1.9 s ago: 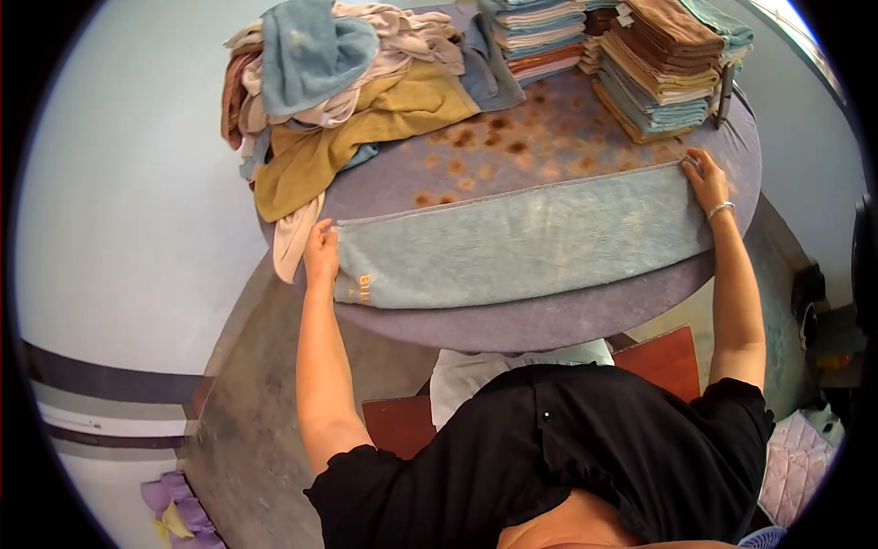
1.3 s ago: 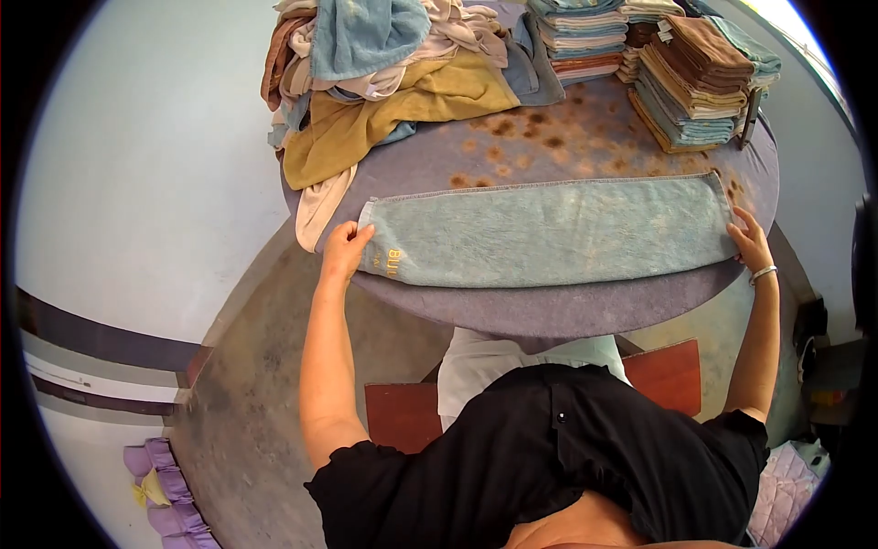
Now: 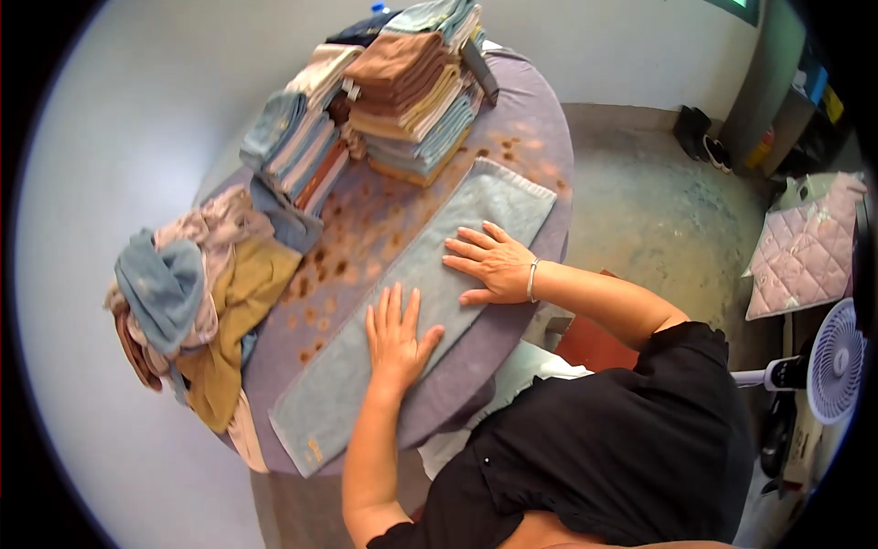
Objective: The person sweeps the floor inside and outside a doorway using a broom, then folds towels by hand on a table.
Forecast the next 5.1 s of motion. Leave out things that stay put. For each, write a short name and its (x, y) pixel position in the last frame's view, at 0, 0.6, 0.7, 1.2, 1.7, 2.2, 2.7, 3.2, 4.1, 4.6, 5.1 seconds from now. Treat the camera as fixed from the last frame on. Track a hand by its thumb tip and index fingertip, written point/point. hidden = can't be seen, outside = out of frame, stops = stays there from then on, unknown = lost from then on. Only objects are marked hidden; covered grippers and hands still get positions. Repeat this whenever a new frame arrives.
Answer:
light blue towel with gold lettering: (418, 305) (433, 289) (436, 289) (418, 302) (410, 317) (430, 296) (456, 272) (474, 255) (419, 293) (407, 325) (400, 328)
left hand: (443, 331)/(417, 293) (449, 339)/(416, 295) (447, 338)/(415, 296) (317, 422)/(289, 409) (388, 355)/(356, 328) (444, 344)/(412, 307) (448, 339)/(412, 302) (524, 255)/(481, 211) (323, 400)/(295, 393) (302, 423)/(272, 419) (381, 380)/(349, 353)
right hand: (464, 297)/(449, 255) (464, 234)/(456, 196) (465, 230)/(457, 193) (465, 231)/(455, 194) (448, 285)/(429, 240) (474, 263)/(463, 222) (482, 226)/(472, 191) (484, 222)/(473, 191) (484, 224)/(472, 191) (480, 218)/(471, 192) (434, 414)/(404, 376)

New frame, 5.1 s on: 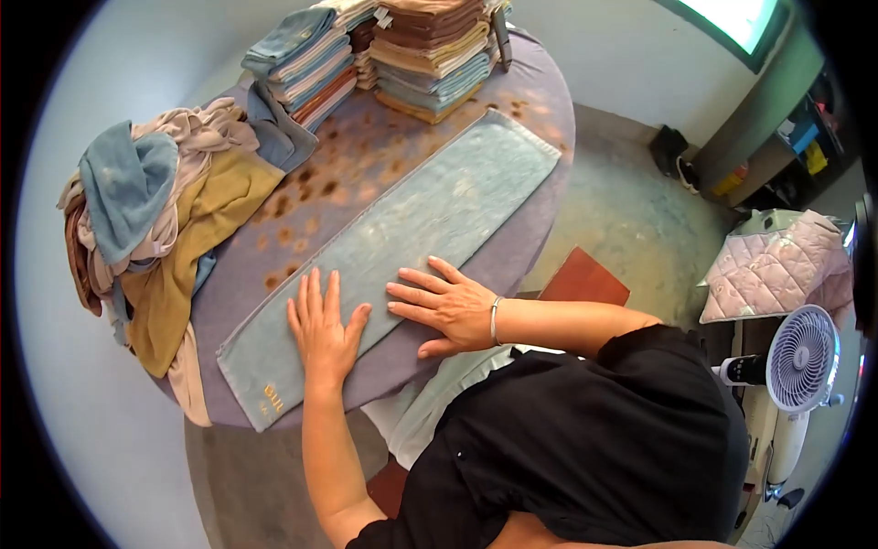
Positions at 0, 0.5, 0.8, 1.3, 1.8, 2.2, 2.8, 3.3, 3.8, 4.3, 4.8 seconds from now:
light blue towel with gold lettering: (398, 250) (403, 242) (406, 237) (406, 242) (385, 266) (380, 270) stops

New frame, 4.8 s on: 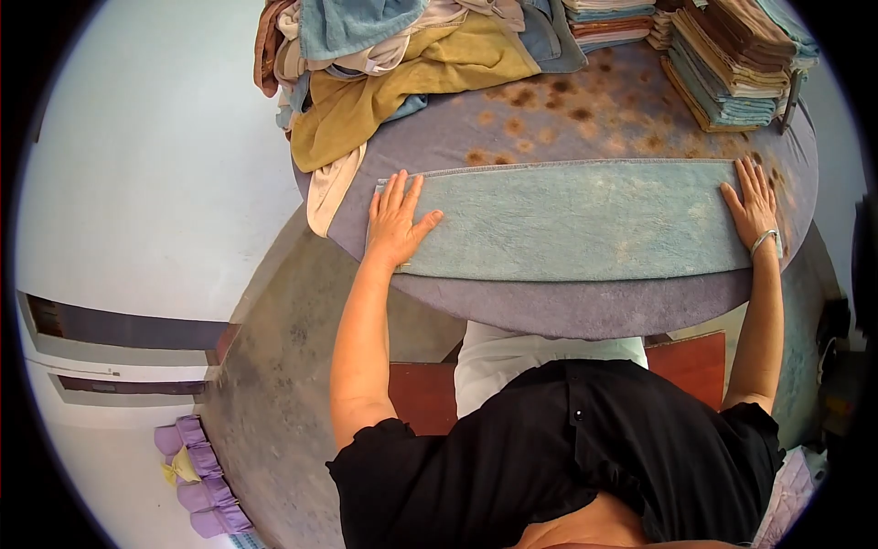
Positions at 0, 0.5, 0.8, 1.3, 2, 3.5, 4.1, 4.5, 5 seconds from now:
light blue towel with gold lettering: (579, 221) (582, 219) (576, 221) (575, 222) (594, 222) (595, 223) (611, 220) (632, 220) (638, 218)
left hand: (441, 215)/(418, 177) (406, 194)/(386, 174) (524, 265)/(509, 207) (474, 261)/(453, 208) (613, 285)/(609, 204) (440, 260)/(400, 208) (607, 244)/(603, 189) (604, 239)/(604, 190) (612, 252)/(601, 197)

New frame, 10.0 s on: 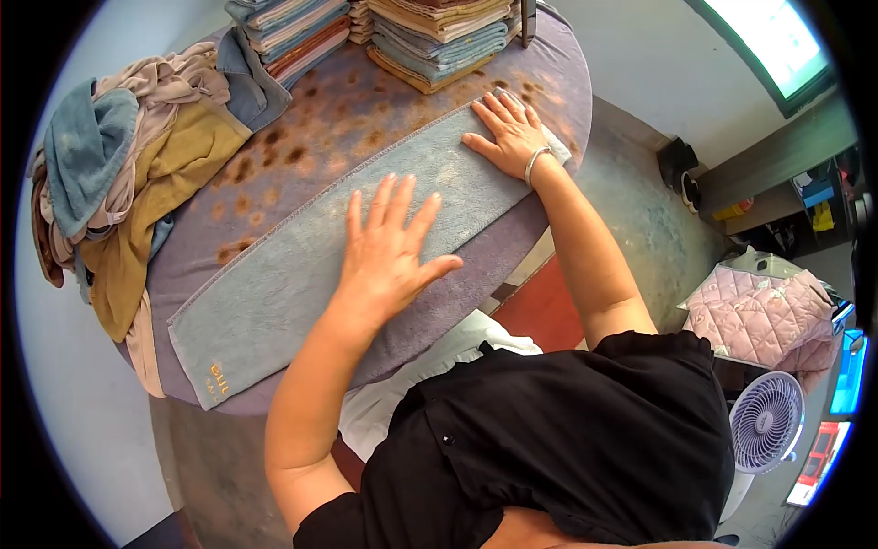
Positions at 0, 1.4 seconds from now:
light blue towel with gold lettering: (373, 231) (345, 249)
left hand: (454, 264)/(430, 196) (186, 321)/(174, 315)
right hand: (468, 139)/(481, 103) (492, 100)/(502, 84)

